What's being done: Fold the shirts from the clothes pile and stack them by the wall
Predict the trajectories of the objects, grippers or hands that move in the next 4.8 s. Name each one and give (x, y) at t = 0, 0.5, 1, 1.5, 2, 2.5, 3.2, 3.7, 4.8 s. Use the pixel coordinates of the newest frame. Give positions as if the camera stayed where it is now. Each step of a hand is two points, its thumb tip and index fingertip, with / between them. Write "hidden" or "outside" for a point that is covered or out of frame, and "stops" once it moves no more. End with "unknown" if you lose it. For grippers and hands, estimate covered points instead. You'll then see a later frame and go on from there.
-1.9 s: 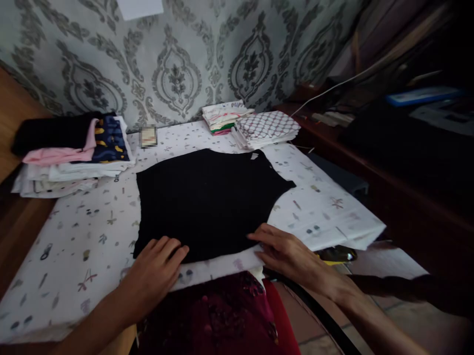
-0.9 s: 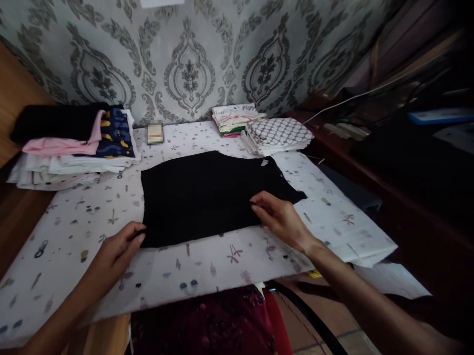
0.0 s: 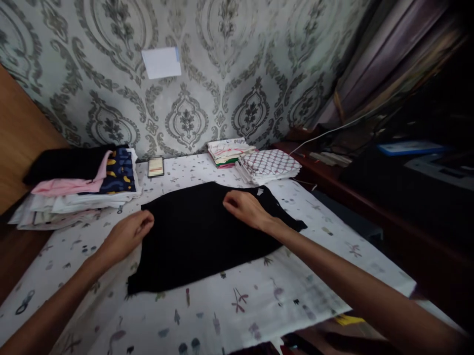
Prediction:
black shirt with white tag: (204, 233) (204, 234) (206, 239) (206, 237) (205, 236) (206, 235) (210, 236) (202, 238) (223, 237)
left hand: (152, 223)/(152, 226) (157, 200)/(157, 201) (145, 224)/(152, 226) (150, 210)/(151, 211) (148, 207)/(146, 210) (140, 207)/(133, 214) (148, 228)/(154, 225) (164, 232)/(167, 220) (254, 178)/(257, 179)
right hand: (225, 205)/(224, 207) (213, 185)/(210, 183) (230, 208)/(225, 210) (221, 197)/(214, 195) (217, 201)/(212, 193) (217, 200)/(212, 193) (218, 200)/(214, 193) (248, 188)/(241, 183) (298, 224)/(300, 224)

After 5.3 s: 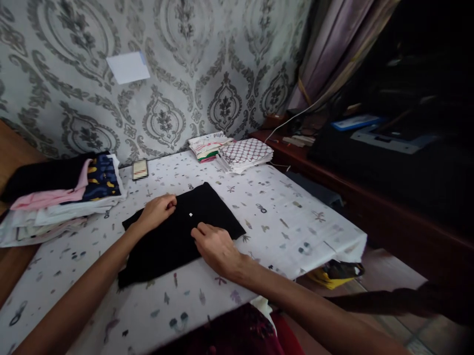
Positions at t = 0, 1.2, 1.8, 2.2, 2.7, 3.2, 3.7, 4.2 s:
black shirt with white tag: (184, 232) (175, 233) (165, 228) (118, 233) (116, 239) (123, 239) (127, 234) (123, 245)
left hand: (172, 207)/(174, 208) (212, 198)/(214, 188) (188, 183)/(196, 184) (127, 202)/(137, 199) (118, 217)/(128, 213) (170, 197)/(168, 199) (161, 188)/(158, 194) (152, 208)/(149, 207)
right hand: (199, 238)/(194, 241) (227, 228)/(222, 221) (221, 226)/(227, 231) (146, 267)/(140, 269) (117, 285)/(117, 284) (137, 284)/(129, 269) (139, 285)/(131, 263) (170, 252)/(179, 250)

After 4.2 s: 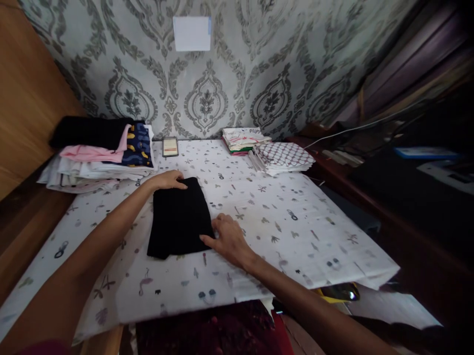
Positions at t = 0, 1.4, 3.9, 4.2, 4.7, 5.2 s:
black shirt with white tag: (180, 217) (257, 123) (248, 133) stops
black T-shirt with small logo: (90, 132) (90, 132) hidden (190, 171) (194, 193) (194, 193)
left hand: (187, 187)/(182, 185) (240, 120)/(238, 114) unknown
right hand: (203, 233)/(213, 233) (282, 119)/(279, 117) (252, 169)/(246, 169) (238, 172)/(229, 172) (196, 216)/(191, 206) (193, 214)/(186, 203)

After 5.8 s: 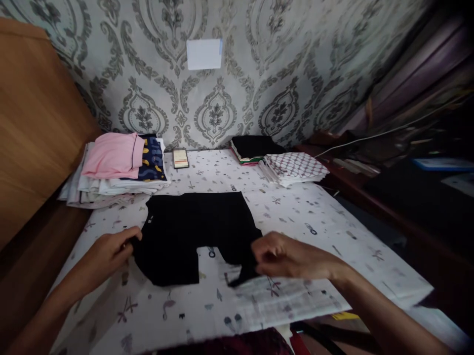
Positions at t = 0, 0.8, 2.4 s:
black T-shirt with small logo: (199, 227) (223, 215) (283, 273)
left hand: (133, 244)/(140, 243) (207, 239)/(194, 215) (165, 201)/(154, 198)
right hand: (254, 270)/(269, 274) (203, 132)/(202, 156) (466, 181)/(453, 181)

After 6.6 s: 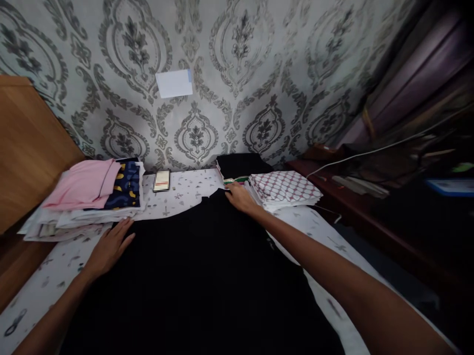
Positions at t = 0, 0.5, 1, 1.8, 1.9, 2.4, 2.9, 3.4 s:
black T-shirt with small logo: (200, 281) (199, 281) (196, 294) (197, 296) (204, 295) (199, 293) (203, 295) (198, 295)
left hand: (131, 235)/(134, 221) (131, 225)/(131, 224) (117, 239)/(123, 233) (112, 247)/(119, 241) (105, 251)/(114, 244) (113, 236)/(110, 238) (123, 234)/(123, 228) (139, 247)/(140, 228)
right hand: (226, 193)/(224, 191) (226, 189)/(226, 186) (258, 233)/(253, 230) (246, 214)/(244, 215) (243, 214)/(243, 212) (231, 224)/(229, 212) (228, 232)/(222, 217) (242, 240)/(235, 223)

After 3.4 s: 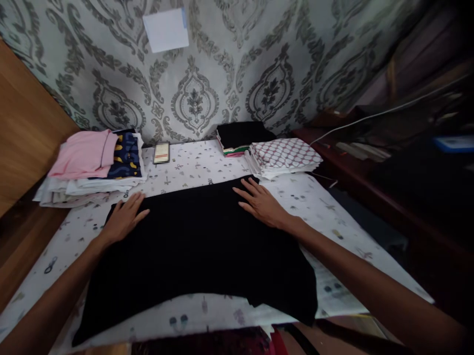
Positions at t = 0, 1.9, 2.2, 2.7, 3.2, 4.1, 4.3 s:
black T-shirt with small logo: (200, 247) (187, 229) (191, 228) (194, 228) (169, 234) stops
left hand: (146, 210)/(145, 195) (112, 250)/(110, 252) (110, 250)/(109, 246) (117, 249)/(112, 236) (133, 258)/(130, 233) (120, 218)/(125, 206) (114, 221)/(126, 214)
right hand: (240, 202)/(234, 188) (272, 222)/(268, 203) (271, 219)/(271, 205) (265, 220)/(260, 208) (243, 233)/(236, 210) (226, 195)/(227, 184) (234, 199)/(232, 187)

